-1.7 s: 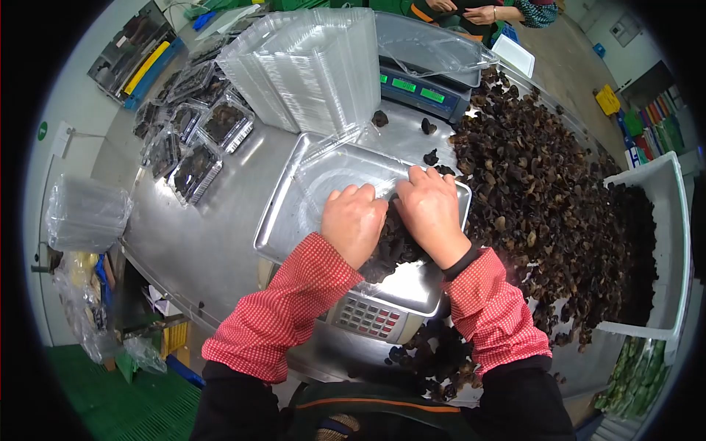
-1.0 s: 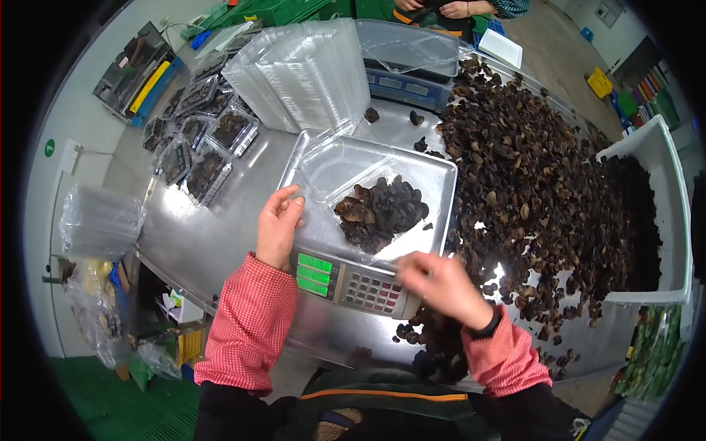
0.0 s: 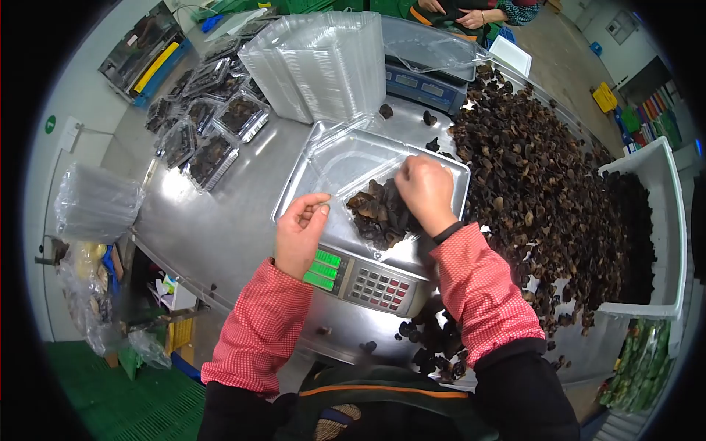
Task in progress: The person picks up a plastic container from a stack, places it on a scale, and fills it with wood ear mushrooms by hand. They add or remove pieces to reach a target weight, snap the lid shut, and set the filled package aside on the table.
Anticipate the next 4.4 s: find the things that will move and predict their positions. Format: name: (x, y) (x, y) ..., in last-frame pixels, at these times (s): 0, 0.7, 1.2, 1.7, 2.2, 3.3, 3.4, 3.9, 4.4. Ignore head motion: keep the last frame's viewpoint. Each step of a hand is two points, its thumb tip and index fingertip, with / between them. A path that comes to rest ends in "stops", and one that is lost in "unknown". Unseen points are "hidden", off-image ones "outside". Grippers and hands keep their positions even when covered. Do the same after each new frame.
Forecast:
clear plastic clamshell container: (365, 192) (372, 192) (391, 204) (391, 199) (248, 241) (146, 200) stops
handful of wood ear mushrooms: hidden hidden hidden hidden hidden hidden hidden (537, 303) (496, 261)
left hand: (325, 209)/(328, 198) (295, 169)/(301, 175) (369, 248)/(365, 224) (362, 249)/(337, 215) (206, 255)/(221, 240) (372, 306)/(378, 293) (398, 314)/(405, 300) (464, 297)/(486, 256) (484, 275)/(502, 242)
right hand: (405, 173)/(409, 174) (403, 326)/(408, 325) (451, 204)/(447, 199) (446, 207)/(442, 201) (321, 156)/(322, 135) (383, 276)/(386, 250) (427, 293)/(447, 258) (525, 323)/(552, 294) (497, 268)/(507, 246)

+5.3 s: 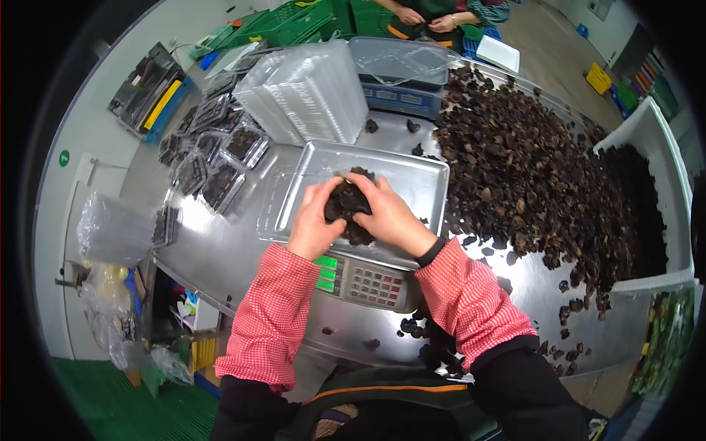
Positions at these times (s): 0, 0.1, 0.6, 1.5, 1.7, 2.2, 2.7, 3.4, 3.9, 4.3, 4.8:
clear plastic clamshell container: (320, 206) (320, 206) (320, 206) (341, 206) (347, 205) (350, 203) (238, 241) (184, 230) stops
clear plastic clamshell container: hidden hidden hidden hidden hidden hidden hidden (297, 72) (335, 206) stops
handful of wood ear mushrooms: (350, 204) (348, 209) (345, 208) (345, 208) (344, 202) (344, 203) (236, 239) (184, 230) stops
handful of wood ear mushrooms: hidden hidden hidden hidden hidden hidden hidden hidden hidden (470, 301) (459, 325)
left hand: (341, 222)/(338, 178) (341, 230)/(337, 188) (293, 231)/(283, 211) (285, 221)/(289, 212) (351, 251)/(346, 234) (328, 255)/(297, 232) (202, 263)/(217, 254) (262, 254)/(276, 249) (405, 324)/(409, 313) (456, 303)/(480, 267) (418, 333)/(466, 304)
right hand: (362, 213)/(351, 177) (365, 214)/(347, 182) (401, 220)/(398, 192) (433, 240)/(435, 216) (395, 170)/(401, 163) (388, 187)/(385, 184) (271, 158)/(271, 142) (306, 106)/(306, 99) (441, 281)/(461, 253) (491, 294)/(513, 272) (467, 364)/(492, 323)

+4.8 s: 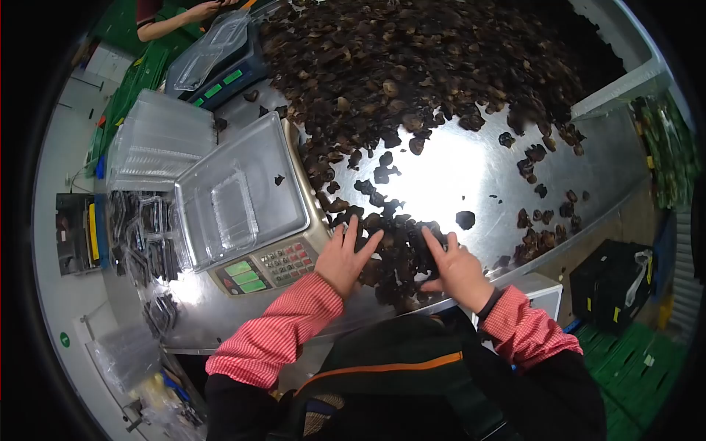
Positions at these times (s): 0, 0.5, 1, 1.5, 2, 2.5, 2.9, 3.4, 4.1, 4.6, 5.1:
clear plastic clamshell container: (221, 218) (221, 218) (221, 218) (221, 218) (221, 218) (221, 218) (221, 218) (221, 218) (221, 218) (238, 201) (232, 201)
handful of wood ear mushrooms: (399, 248) (395, 236) (222, 202) (220, 212) (220, 212) (220, 212) (220, 212) (220, 212) (220, 212) (223, 206) (222, 206)
small clump of wood ear mushrooms: hidden hidden hidden hidden (370, 211) (219, 225) (213, 213) (213, 213) (213, 213) hidden hidden
left hand: (356, 281)/(381, 228) (385, 255)/(380, 218) (216, 225)/(193, 191) (195, 250)/(179, 230) (190, 253)/(181, 239) (202, 220)/(187, 204) (190, 234)/(186, 225) (199, 264)/(197, 256) (172, 278)/(190, 272) (236, 253)/(221, 242) (219, 267)/(201, 261)
right hand: (430, 286)/(428, 229) (392, 252)/(388, 221) (219, 215)/(203, 173) (250, 194)/(234, 161) (376, 211)/(372, 203) (226, 235)/(212, 218) (297, 162)/(297, 160) (342, 214)/(333, 198) (218, 188)/(211, 175) (221, 156)/(233, 158) (231, 177)/(232, 178)

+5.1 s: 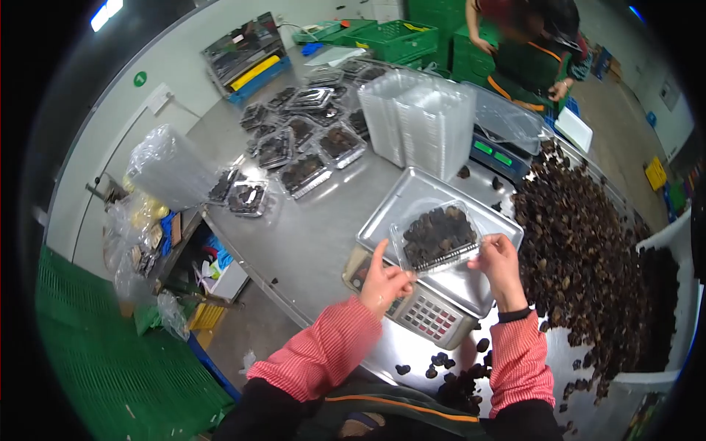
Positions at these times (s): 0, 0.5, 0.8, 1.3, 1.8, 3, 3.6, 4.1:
clear plastic clamshell container: (438, 237) (303, 196) (277, 204) stops
clear plastic clamshell container: hidden hidden (441, 98) (459, 176) (441, 249) stops
handful of wood ear mushrooms: (438, 236) (303, 196) (277, 204) stops
left hand: (411, 276)/(383, 245) (277, 204)/(290, 203) (288, 209)/(297, 210) (394, 280)/(404, 273) (476, 355)/(485, 346) (507, 361)/(510, 349) (504, 357)/(506, 347) (501, 350)/(503, 342)
right hand: (483, 241)/(482, 242) (422, 148)/(430, 142) (431, 126)/(435, 118) (451, 225)/(452, 220) (559, 277)/(581, 257) (596, 285)/(611, 272) (568, 291)/(574, 286) (591, 288)/(591, 288)

